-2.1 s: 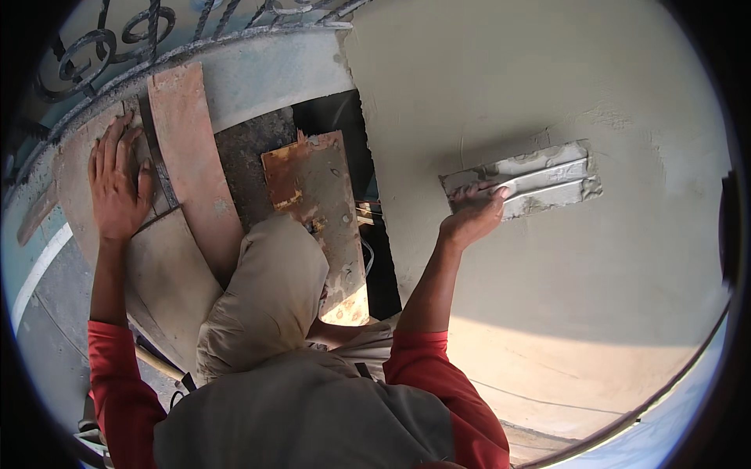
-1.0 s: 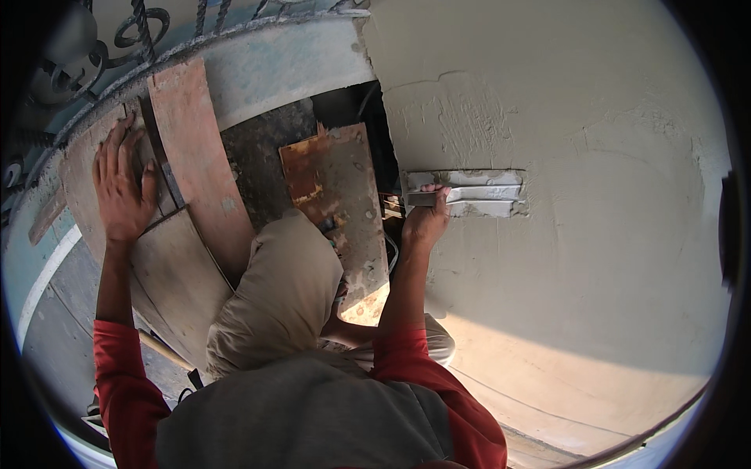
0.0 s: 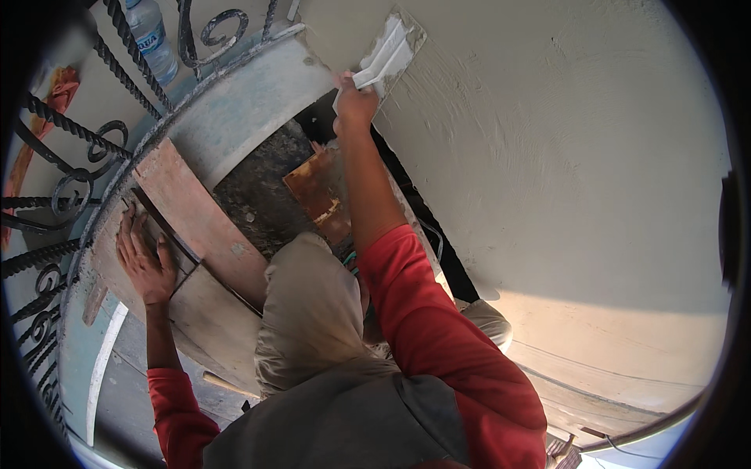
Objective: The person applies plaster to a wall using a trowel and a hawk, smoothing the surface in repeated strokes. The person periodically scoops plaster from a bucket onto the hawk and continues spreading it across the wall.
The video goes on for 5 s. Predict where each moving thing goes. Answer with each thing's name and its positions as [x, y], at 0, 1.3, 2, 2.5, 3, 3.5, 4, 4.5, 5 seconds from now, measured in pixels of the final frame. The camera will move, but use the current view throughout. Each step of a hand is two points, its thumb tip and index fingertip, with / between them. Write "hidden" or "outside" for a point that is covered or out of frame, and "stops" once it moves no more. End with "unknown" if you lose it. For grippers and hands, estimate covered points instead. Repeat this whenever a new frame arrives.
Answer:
large rectangular plastering trowel: [381, 63] [486, 245] [482, 251] [514, 310] [463, 257] [541, 264] [502, 229] [498, 257] [566, 156]
left hand: [157, 237]/[142, 214] [147, 234]/[132, 205] [309, 302]/[287, 262] [320, 299]/[299, 263] [321, 303]/[293, 267] [331, 305]/[300, 268] [325, 305]/[299, 266] [161, 252]/[140, 229] [139, 268]/[108, 259]
right hand: [346, 74]/[346, 73] [457, 248]/[454, 247] [461, 256]/[456, 259] [487, 311]/[485, 311] [451, 277]/[463, 269] [519, 286]/[529, 277] [486, 256]/[497, 250] [485, 281]/[499, 275] [542, 193]/[559, 191]

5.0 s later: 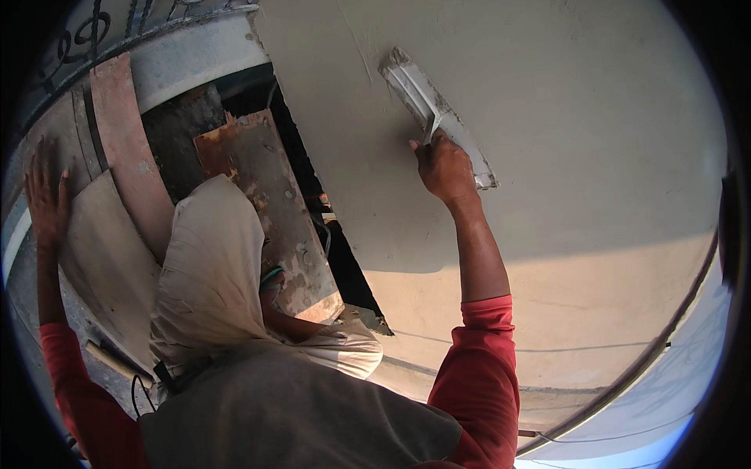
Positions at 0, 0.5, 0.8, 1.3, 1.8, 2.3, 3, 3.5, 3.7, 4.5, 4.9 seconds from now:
large rectangular plastering trowel: [438, 117] [601, 146] [392, 137] [457, 37] [638, 84] [377, 87] outside [654, 62] [677, 145] [646, 221] [658, 263]
right hand: [415, 146]/[432, 149] [564, 142]/[557, 160] [376, 165]/[392, 161] [426, 52]/[443, 60] [624, 68]/[615, 94] [357, 111]/[375, 113] outside [641, 30]/[632, 50] [678, 125]/[660, 132] [657, 225]/[640, 222] [659, 267]/[648, 267]

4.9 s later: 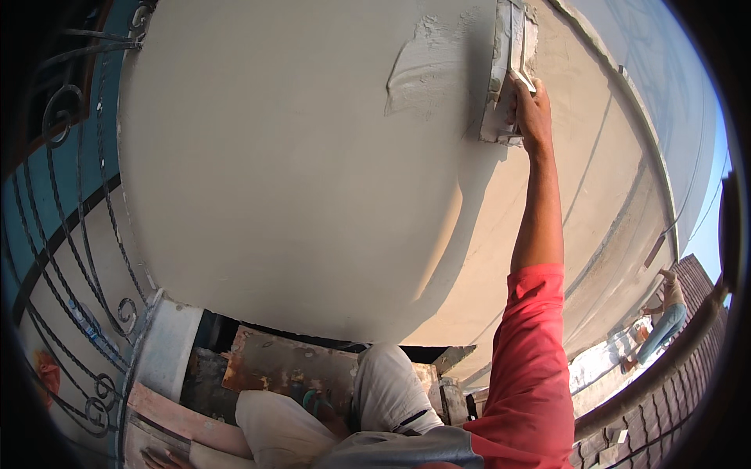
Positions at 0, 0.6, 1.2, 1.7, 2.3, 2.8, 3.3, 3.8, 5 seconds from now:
large rectangular plastering trowel: [512, 70] [399, 83] [361, 215] [395, 246] [394, 259] [372, 296] [506, 215] [467, 227] [409, 266]
left hand: [170, 452]/[148, 450] [169, 453]/[153, 448] [165, 455]/[144, 456] [165, 454]/[142, 452] [162, 456]/[139, 452] [157, 457]/[134, 455] [174, 443]/[157, 437] [230, 412]/[218, 410] [271, 418]/[223, 408]
right hand: [513, 73]/[513, 84] [405, 76]/[424, 69] [361, 229]/[377, 220] [397, 263]/[412, 256] [402, 278]/[416, 272] [371, 304]/[384, 301] [506, 226]/[517, 232] [473, 242]/[483, 248] [414, 283]/[418, 288]

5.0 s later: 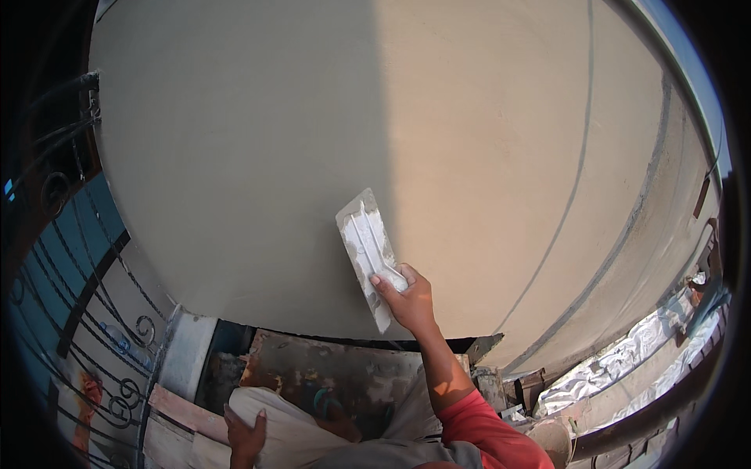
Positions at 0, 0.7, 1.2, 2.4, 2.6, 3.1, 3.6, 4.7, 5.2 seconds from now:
large rectangular plastering trowel: [372, 258] [522, 312] [519, 323] [417, 354] [401, 363] [424, 377] [494, 404] [513, 432] [513, 427]
small wooden-handled scoop trowel: hidden hidden outside outside outside outside [554, 462] outside outside
left hand: [263, 416]/[222, 405] [385, 191]/[375, 143] [373, 195]/[366, 151] [382, 363]/[398, 365] [372, 364]/[386, 366] [388, 376]/[397, 377] [472, 400]/[476, 402] [493, 446]/[503, 444] [496, 438]/[502, 437]
right hand: [376, 278]/[389, 281] [532, 325]/[521, 303] [532, 335]/[522, 315] [428, 361]/[417, 347] [497, 390]/[499, 386] outside outside outside outside/[551, 453]

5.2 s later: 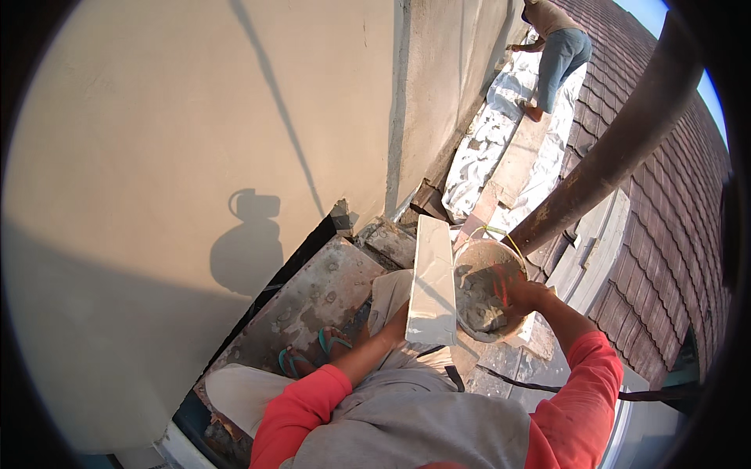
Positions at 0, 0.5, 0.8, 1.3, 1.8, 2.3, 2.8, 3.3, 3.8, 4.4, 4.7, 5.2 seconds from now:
large rectangular plastering trowel: [433, 281] [401, 276] [416, 277] [434, 260] [454, 276] [483, 279] [469, 288] [457, 269] [451, 266] [411, 243] [401, 202] [374, 202]
small wooden-handled scoop trowel: [499, 307] [499, 307] [506, 292] [507, 280] [509, 280] [510, 261] [506, 294] [522, 298] [498, 303] stops
left hand: [426, 305]/[433, 295] [385, 299]/[393, 290] [403, 298]/[412, 291] [432, 301]/[439, 284] [442, 304]/[452, 292] [464, 297]/[480, 290] [447, 304]/[464, 295] [431, 294]/[449, 279] [406, 300]/[433, 283] [377, 296]/[397, 286] [256, 349]/[262, 346] [203, 430]/[198, 430]
right hand: [505, 316]/[499, 269] [514, 311]/[517, 318] [521, 300]/[520, 310] [520, 293]/[513, 301] [522, 296]/[509, 303] [500, 305]/[511, 287] [501, 314]/[511, 300] [521, 314]/[526, 301] [474, 268]/[453, 258] [436, 239]/[409, 227] [415, 201]/[395, 193] [383, 198]/[367, 195]

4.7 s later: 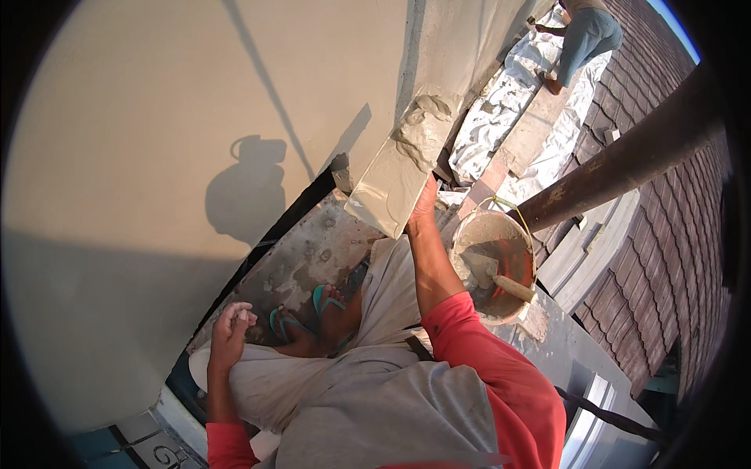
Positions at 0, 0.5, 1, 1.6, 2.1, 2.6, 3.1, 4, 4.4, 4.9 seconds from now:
large rectangular plastering trowel: [405, 162] [377, 158] [368, 142] [330, 64] [380, 104] [394, 84] [331, 43] [369, 93] outside outside
left hand: [243, 315]/[249, 311] [193, 398]/[188, 397] [191, 403]/[188, 399] [183, 350]/[160, 336] [105, 193]/[83, 139] [101, 171]/[78, 119] [101, 172]/[72, 119] [104, 168]/[76, 116] [110, 164]/[82, 115] [108, 164]/[85, 116]
right hand: [421, 162]/[399, 151] [386, 154]/[370, 150] [378, 134]/[373, 137] [339, 57]/[335, 66] [393, 99]/[370, 90] [404, 80]/[395, 72] [339, 48]/[349, 47] [380, 84]/[370, 90] outside outside

